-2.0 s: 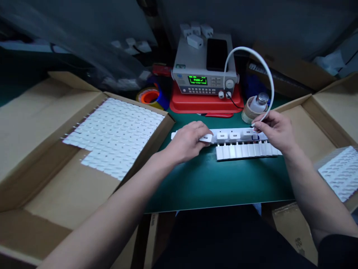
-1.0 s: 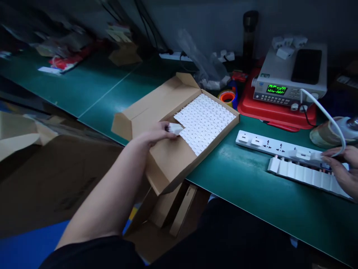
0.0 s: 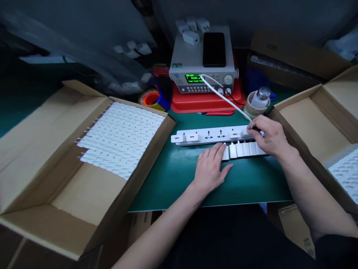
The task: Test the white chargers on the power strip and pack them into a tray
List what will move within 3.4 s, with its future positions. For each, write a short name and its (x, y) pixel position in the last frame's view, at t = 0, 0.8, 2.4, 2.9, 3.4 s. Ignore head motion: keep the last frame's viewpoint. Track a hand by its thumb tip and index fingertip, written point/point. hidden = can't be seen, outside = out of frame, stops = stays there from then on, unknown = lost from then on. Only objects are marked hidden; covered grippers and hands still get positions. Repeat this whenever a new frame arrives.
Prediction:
white test cable: (224, 97) (222, 95) (221, 96) (225, 97) (231, 83)
pair of white chargers: (228, 152) (218, 134) stops
pair of white chargers: (241, 134) (241, 134) (241, 134) (241, 133) (250, 133)
left hand: (229, 162)/(226, 146) (213, 138)/(223, 134) (208, 133)/(215, 133) (229, 140)/(232, 127) (242, 140)/(246, 129)
right hand: (250, 130)/(249, 133) (250, 130)/(249, 132) (250, 130)/(249, 132) (251, 130)/(249, 133) (250, 126)/(249, 126)

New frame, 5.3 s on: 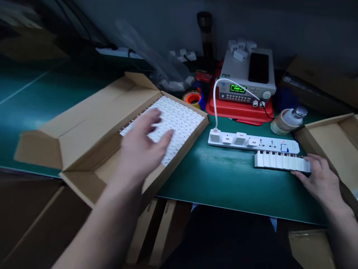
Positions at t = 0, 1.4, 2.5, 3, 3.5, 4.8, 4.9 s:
white test cable: (224, 80) (224, 80) (238, 81) (234, 79) (276, 58) (256, 92) (279, 69)
pair of white chargers: (221, 137) (221, 138) (228, 139) (145, 151) (160, 166) (163, 168) (163, 168)
pair of white chargers: (304, 165) (275, 144) hidden hidden (267, 146) stops
pair of white chargers: (262, 160) (262, 160) (262, 160) (262, 160) (262, 160) (220, 135) (221, 136)
right hand: (293, 170)/(301, 157) (279, 146)/(275, 139) (240, 135)/(242, 136) (241, 137)/(242, 138) (256, 128)/(255, 128) (260, 138)/(259, 139) (269, 135)/(267, 135)

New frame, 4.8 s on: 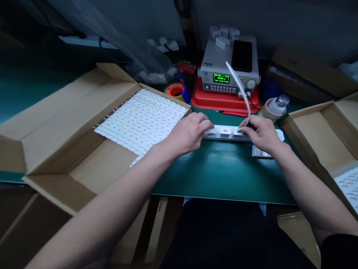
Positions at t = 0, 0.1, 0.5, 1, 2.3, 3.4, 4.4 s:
white test cable: (237, 79) (257, 54) (236, 92) (238, 89) (253, 93) (249, 90) (247, 95)
pair of white chargers: (217, 132) (217, 132) (217, 132) (217, 132) (235, 132) hidden hidden
pair of white chargers: (257, 152) (257, 152) (257, 152) (257, 152) (257, 152) (257, 152) (232, 129)
left hand: (204, 132)/(211, 128) (208, 130)/(216, 129) (207, 128)/(215, 126) (209, 133)/(217, 128) (235, 139)/(239, 127) (186, 170)/(195, 145) (229, 133)/(237, 131)
right hand: (243, 127)/(242, 129) (251, 123)/(250, 124) (252, 131)/(251, 134) (252, 130)/(252, 133) (268, 131)/(266, 133) stops

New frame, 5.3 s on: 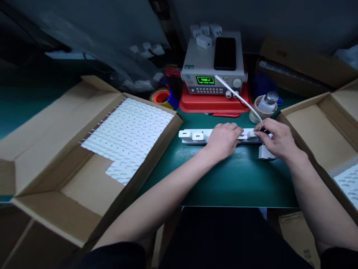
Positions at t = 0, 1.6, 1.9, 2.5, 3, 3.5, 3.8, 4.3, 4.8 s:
white test cable: (238, 96) (179, 68) (179, 68) (176, 79) (177, 81) (179, 73) (175, 77) (191, 93) (195, 90)
pair of white chargers: (191, 135) (191, 135) (191, 135) (191, 135) (191, 135) (186, 138) (198, 139) (190, 141) (32, 159)
pair of white chargers: hidden hidden (275, 152) (258, 137) (245, 135) stops
right hand: (257, 132)/(255, 134) (229, 139)/(227, 130) (265, 158)/(275, 142) (261, 143)/(260, 136) (247, 138)/(243, 133) (245, 140)/(235, 123) (196, 129)/(194, 128) (210, 132)/(209, 134) (210, 131)/(208, 133)

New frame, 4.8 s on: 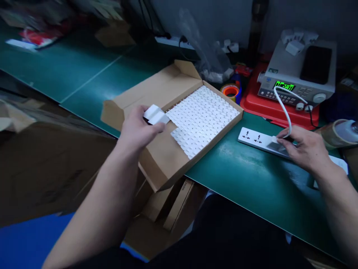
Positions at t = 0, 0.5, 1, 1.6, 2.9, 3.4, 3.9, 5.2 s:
white test cable: (278, 96) (314, 85) (271, 105) (267, 103) (282, 116) (262, 111) stops
pair of white chargers: (156, 116) (169, 121) (185, 127) (185, 127) hidden hidden hidden hidden
pair of white chargers: (281, 146) (281, 146) (281, 146) (287, 149) (153, 127) hidden hidden hidden
row of white chargers: hidden hidden hidden hidden hidden hidden outside (334, 221)
right hand: (281, 139)/(278, 140) (297, 135)/(293, 136) (302, 144)/(295, 145) (298, 144)/(295, 145) (313, 155)/(309, 150) outside outside (337, 238)/(357, 211)

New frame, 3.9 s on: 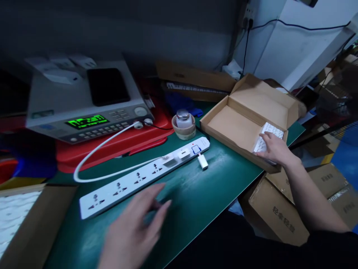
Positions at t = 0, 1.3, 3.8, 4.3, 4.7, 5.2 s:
row of white chargers: (262, 143) (228, 178) (95, 230) (140, 202) (156, 191) (156, 191)
row of white chargers: hidden hidden (217, 164) (182, 175) (186, 171) (186, 171)
row of white chargers: hidden hidden hidden (267, 146) (267, 146) (253, 144)
right hand: (255, 152)/(259, 135) (230, 190)/(224, 163) (205, 188)/(199, 167) (187, 188)/(188, 164) (261, 154)/(266, 137) (250, 150)/(250, 136)

